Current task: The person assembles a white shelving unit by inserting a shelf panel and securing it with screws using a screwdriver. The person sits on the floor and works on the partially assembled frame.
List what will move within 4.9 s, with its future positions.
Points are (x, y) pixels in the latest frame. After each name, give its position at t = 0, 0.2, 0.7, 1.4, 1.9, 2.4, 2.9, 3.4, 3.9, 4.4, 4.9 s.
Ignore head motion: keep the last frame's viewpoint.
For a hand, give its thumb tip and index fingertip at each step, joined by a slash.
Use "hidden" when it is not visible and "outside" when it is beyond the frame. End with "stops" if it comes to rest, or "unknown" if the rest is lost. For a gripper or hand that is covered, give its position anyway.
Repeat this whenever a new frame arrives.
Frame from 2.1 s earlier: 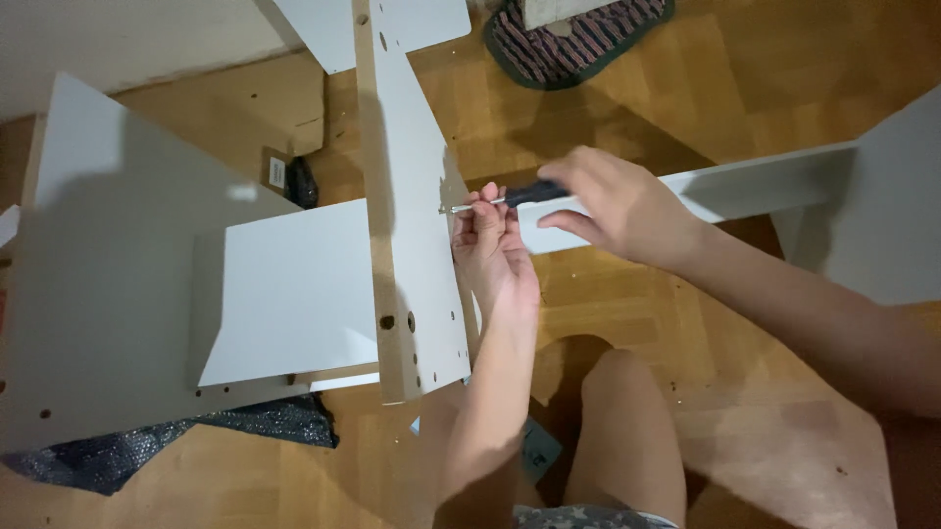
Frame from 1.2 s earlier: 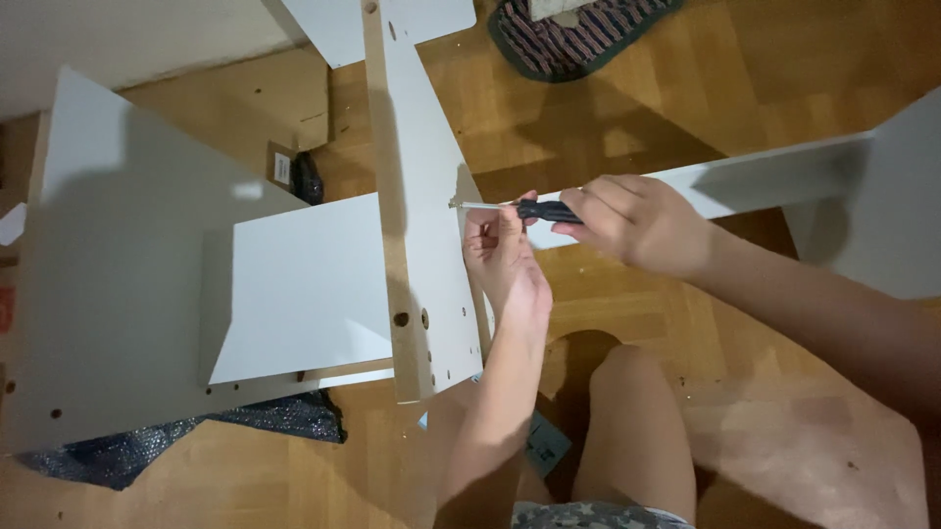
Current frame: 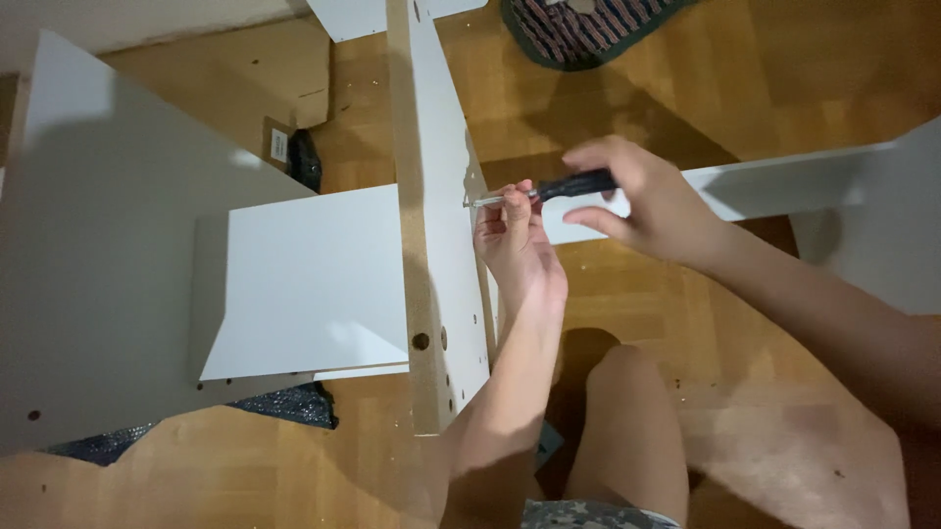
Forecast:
left hand: (513, 193)/(510, 194) (513, 199)/(510, 198) (542, 199)/(530, 187) (544, 196)/(533, 186) (538, 201)/(522, 198) (559, 197)/(534, 183) (547, 194)/(529, 182) (543, 200)/(525, 198) (520, 191)/(515, 191) (539, 205)/(528, 187) (541, 203)/(529, 200)
right hand: (567, 222)/(574, 163) (590, 201)/(573, 180) (578, 185)/(589, 209) (573, 187)/(586, 224) (569, 204)/(579, 236) (601, 198)/(589, 172) (578, 184)/(592, 217) (572, 213)/(590, 215) (585, 201)/(571, 168) (556, 183)/(573, 202) (561, 208)/(580, 228)

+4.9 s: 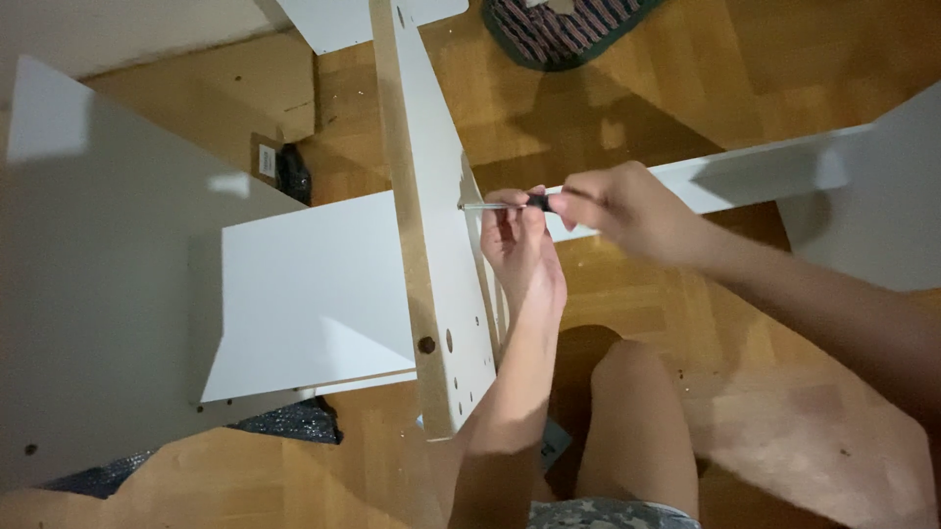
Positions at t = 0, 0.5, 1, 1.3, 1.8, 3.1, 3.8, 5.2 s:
black-handled screwdriver: (531, 203) (531, 198) (535, 197) (536, 196) (529, 192) (524, 176) (513, 183) (504, 170)
small metal screw: (460, 206) (460, 201) (464, 205) (466, 201) (457, 204) (457, 174) (450, 188) (448, 178)
left hand: (535, 204)/(523, 202) (527, 201)/(514, 197) (534, 202)/(523, 186) (541, 200)/(524, 187) (527, 194)/(513, 187) (500, 308)/(426, 278) (463, 304)/(463, 309) (455, 315)/(453, 311)
right hand: (555, 208)/(575, 227) (566, 211)/(565, 180) (558, 195)/(561, 190) (568, 216)/(569, 181) (548, 201)/(553, 195) (530, 186)/(536, 164) (538, 168)/(519, 153) (497, 187)/(522, 201)

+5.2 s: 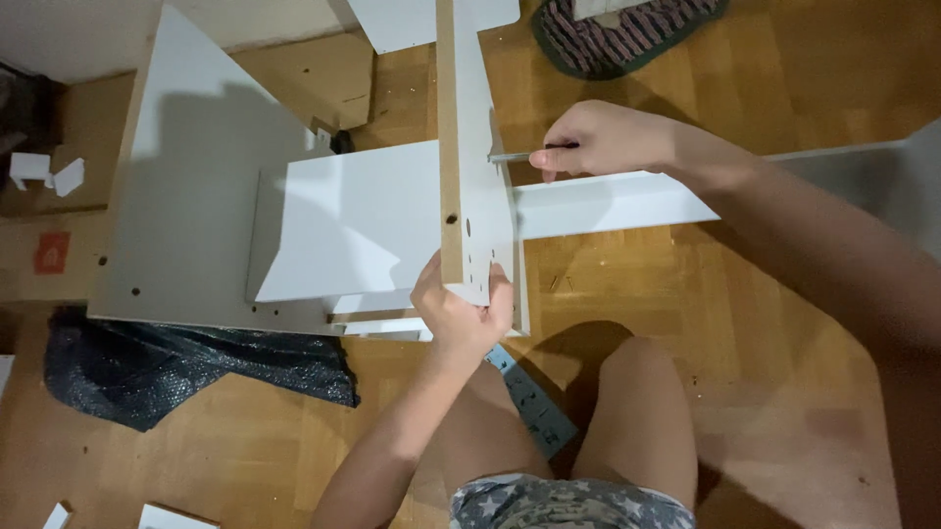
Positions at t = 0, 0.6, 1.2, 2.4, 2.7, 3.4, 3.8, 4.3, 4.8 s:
black-handled screwdriver: (541, 153) (540, 150) (547, 153) (574, 185) (660, 296) (582, 347) (579, 343) (620, 290) (577, 309)
left hand: (487, 271)/(486, 267) (484, 271)/(485, 267) (498, 265)/(495, 262) (509, 298)/(487, 273) (546, 371)/(544, 344) (511, 350)/(517, 339) (453, 323)/(458, 312) (516, 270)/(490, 231) (512, 210)/(487, 205)
right hand: (534, 167)/(555, 184) (534, 170)/(571, 159) (550, 162)/(572, 147) (567, 198)/(590, 210) (645, 299)/(653, 319) (574, 353)/(576, 371) (572, 349)/(572, 358) (611, 298)/(617, 295) (571, 319)/(574, 323)

